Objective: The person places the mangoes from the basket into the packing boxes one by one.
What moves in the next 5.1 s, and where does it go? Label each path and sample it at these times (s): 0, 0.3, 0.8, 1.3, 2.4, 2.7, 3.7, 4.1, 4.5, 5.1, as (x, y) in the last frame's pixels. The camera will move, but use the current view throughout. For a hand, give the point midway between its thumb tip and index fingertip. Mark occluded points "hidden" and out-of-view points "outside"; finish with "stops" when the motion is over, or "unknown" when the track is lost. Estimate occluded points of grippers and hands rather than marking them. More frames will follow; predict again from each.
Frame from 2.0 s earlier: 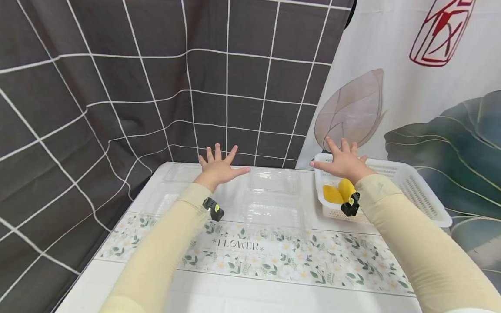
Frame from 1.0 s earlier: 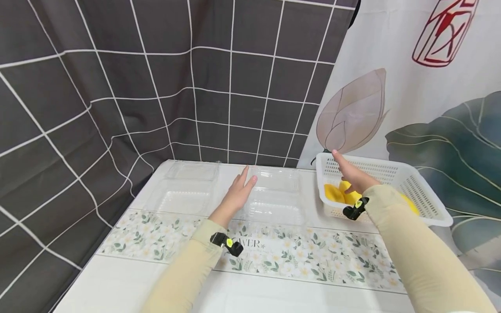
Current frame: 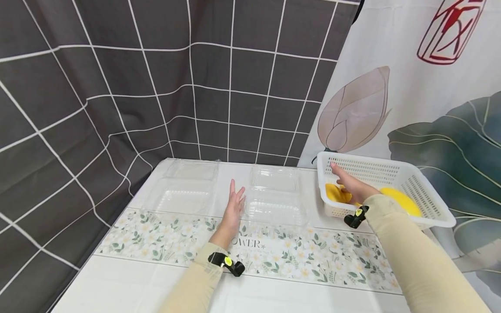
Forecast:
small yellow mango: (336, 193) (336, 193) (336, 193) (331, 190) (321, 170) (303, 174) (268, 205) (264, 209) stops
left hand: (236, 185) (239, 189) (246, 193) (248, 197) stops
right hand: (337, 167) (335, 171) (334, 180) (331, 191) (320, 165) (302, 170) (266, 204) (260, 208) (257, 209) (259, 204)

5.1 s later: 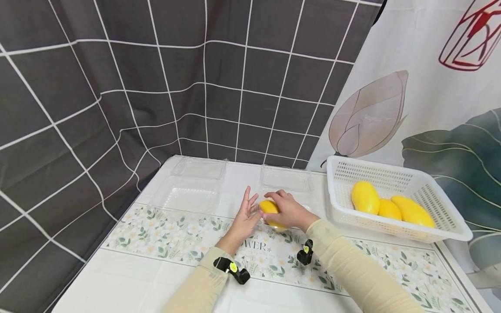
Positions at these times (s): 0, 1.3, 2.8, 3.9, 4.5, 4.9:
large yellow mango: (366, 197) (364, 196) (355, 200) (328, 169) (306, 188) (300, 200)
right hand: (267, 206) (366, 194) (359, 203) (333, 174) (309, 183) (301, 192)

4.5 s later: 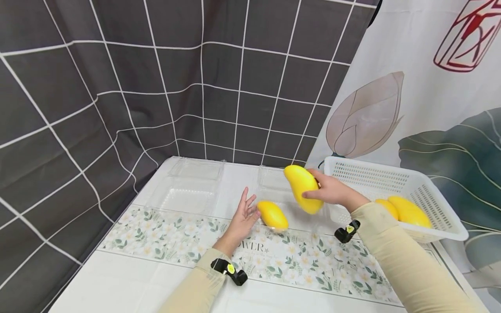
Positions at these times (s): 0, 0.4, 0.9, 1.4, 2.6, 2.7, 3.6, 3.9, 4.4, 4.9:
large yellow mango: (304, 189) (297, 201) (294, 210) (292, 214) (282, 215) stops
right hand: (306, 183) (299, 193) (292, 200) (292, 199) (286, 193) (295, 189) (307, 193) stops

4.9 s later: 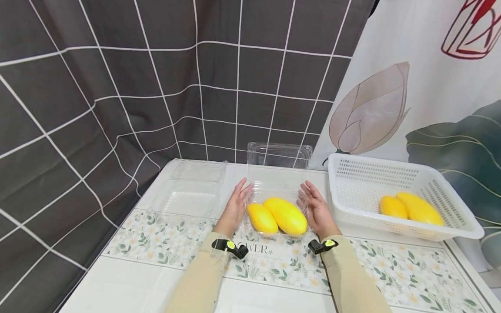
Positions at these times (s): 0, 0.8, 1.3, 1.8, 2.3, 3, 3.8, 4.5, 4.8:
small yellow mango: (262, 218) (262, 218) (262, 218) (262, 218) (264, 209) (264, 203) stops
large yellow mango: (286, 217) (286, 217) (286, 217) (286, 217) (286, 206) (285, 201) stops
clear plastic clamshell box: (276, 210) (277, 211) (278, 210) (277, 208) (278, 200) stops
left hand: (246, 182) (243, 178) (244, 176) (247, 179) (249, 179) (248, 186) (249, 192) stops
right hand: (310, 190) (317, 181) (320, 181) (318, 183) (318, 184) (313, 191) (313, 192) (311, 199) (311, 199)

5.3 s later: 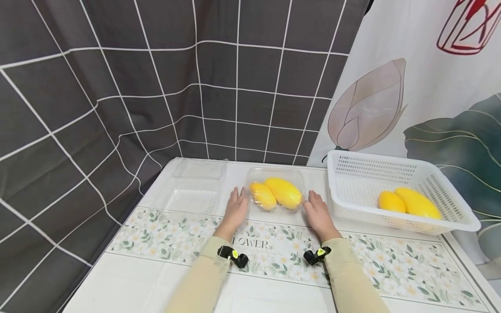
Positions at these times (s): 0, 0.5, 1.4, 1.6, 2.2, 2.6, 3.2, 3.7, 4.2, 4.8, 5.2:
small yellow mango: (263, 196) (263, 194) (263, 194) (263, 194) (263, 197) (265, 209) (276, 230) (292, 242) (322, 253) (355, 258) (368, 256)
large yellow mango: (283, 193) (283, 191) (283, 191) (283, 191) (284, 194) (287, 205) (301, 227) (318, 238) (351, 249) (386, 257) (400, 255)
clear plastic clamshell box: (276, 190) (275, 188) (275, 188) (275, 188) (275, 191) (279, 203) (293, 224) (309, 236) (342, 248) (377, 254) (390, 253)
left hand: (247, 192) (245, 191) (243, 184) (245, 183) (245, 187) (246, 198) (257, 216) (272, 225) (301, 236) (335, 238) (349, 240)
right hand: (313, 195) (309, 193) (315, 186) (316, 185) (312, 189) (318, 203) (336, 224) (356, 235) (387, 246) (430, 257) (445, 254)

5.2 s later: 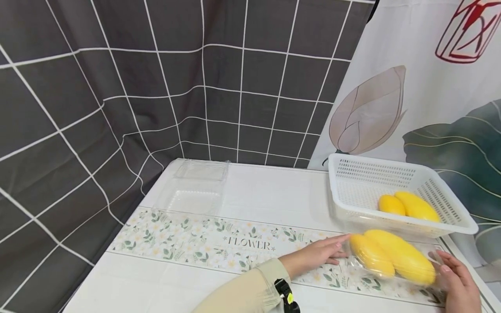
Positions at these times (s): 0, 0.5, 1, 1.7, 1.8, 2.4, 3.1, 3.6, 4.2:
clear plastic clamshell box: (196, 190) (196, 190) (196, 190) (196, 190) (196, 190) (201, 190) (237, 194) (262, 197) (273, 198)
left hand: (351, 241) (327, 231) (259, 194) (152, 181) (153, 186) (167, 189) (205, 188) (231, 193) (246, 199)
right hand: (444, 256) (463, 254) (352, 208) (255, 200) (248, 201) (228, 202) (266, 214) (296, 220) (311, 218)

